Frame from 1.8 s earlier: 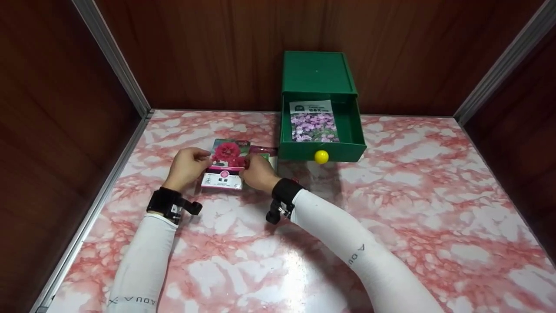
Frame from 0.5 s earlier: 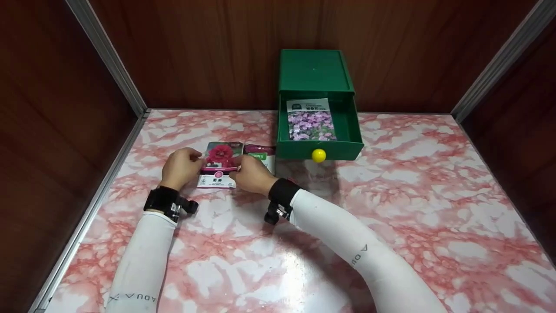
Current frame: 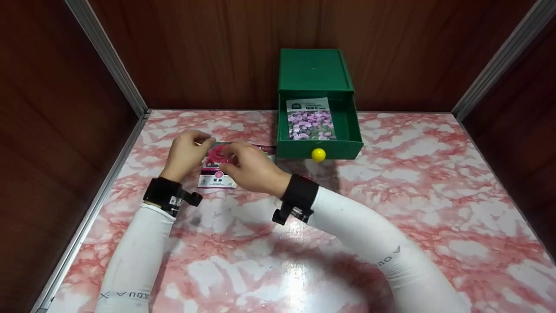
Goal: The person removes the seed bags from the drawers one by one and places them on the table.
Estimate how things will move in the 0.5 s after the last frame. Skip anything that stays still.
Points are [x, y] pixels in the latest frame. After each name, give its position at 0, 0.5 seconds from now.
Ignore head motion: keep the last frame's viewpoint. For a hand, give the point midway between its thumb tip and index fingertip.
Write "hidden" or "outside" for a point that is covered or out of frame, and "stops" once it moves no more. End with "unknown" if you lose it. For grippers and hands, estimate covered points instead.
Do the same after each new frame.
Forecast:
left hand: [217, 136] [241, 118]
right hand: [225, 157] [266, 119]

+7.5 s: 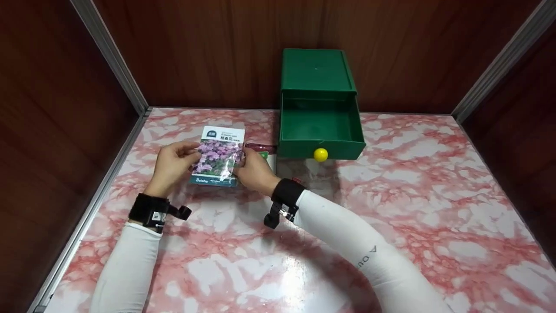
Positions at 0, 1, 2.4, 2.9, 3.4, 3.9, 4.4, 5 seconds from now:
purple-pink flower seed packet: [218, 156] [198, 164] [184, 164] stops
left hand: [205, 147] [186, 154] [170, 156] [172, 153] [194, 135] [239, 115] [268, 97] [287, 89]
right hand: [243, 155] [220, 170] [215, 180] [222, 180] [254, 179] [292, 176] [316, 169] [325, 156]

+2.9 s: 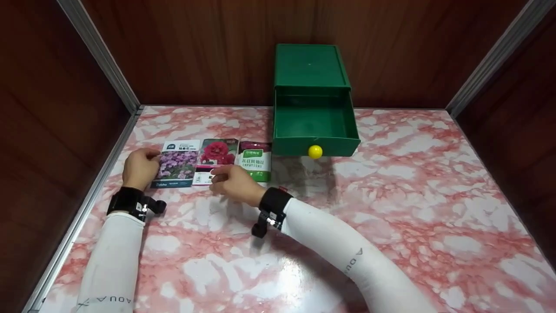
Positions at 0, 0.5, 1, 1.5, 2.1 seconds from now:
left hand: [165, 152] [187, 134] [232, 113] [261, 93] [280, 86]
right hand: [216, 179] [248, 178] [286, 174] [311, 167] [320, 153]

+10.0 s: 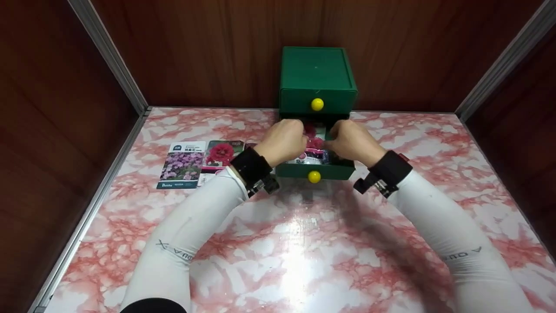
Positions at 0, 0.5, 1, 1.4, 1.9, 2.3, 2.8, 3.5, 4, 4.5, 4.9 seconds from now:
red flower seed packet: [314, 143] [317, 143] [317, 144] [316, 143] [317, 143] [316, 142] [320, 142] [339, 150] [368, 143] [392, 143] [398, 149]
left hand: [306, 139] [312, 151] [311, 151] [311, 150] [310, 145] [303, 133] [307, 135] [322, 141] [348, 140] [384, 149] [400, 164]
right hand: [332, 141] [330, 148] [333, 145] [332, 146] [334, 141] [334, 141] [340, 139] [363, 145] [391, 140] [414, 140] [418, 147]

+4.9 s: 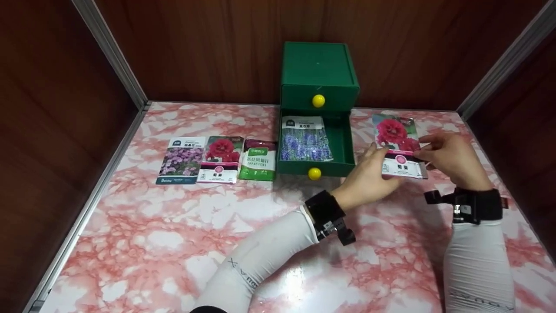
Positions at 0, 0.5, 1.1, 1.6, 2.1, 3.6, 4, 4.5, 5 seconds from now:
red flower seed packet: [399, 147] [386, 159] [371, 166] [367, 165] [364, 163] stops
left hand: [401, 162] [391, 173] [378, 182] [373, 181] [369, 178] [373, 199] [367, 208] [324, 143] [313, 146]
right hand: [419, 145] [407, 155] [387, 164] [381, 162] [376, 160] [382, 151] [379, 141] [353, 131] [332, 136]

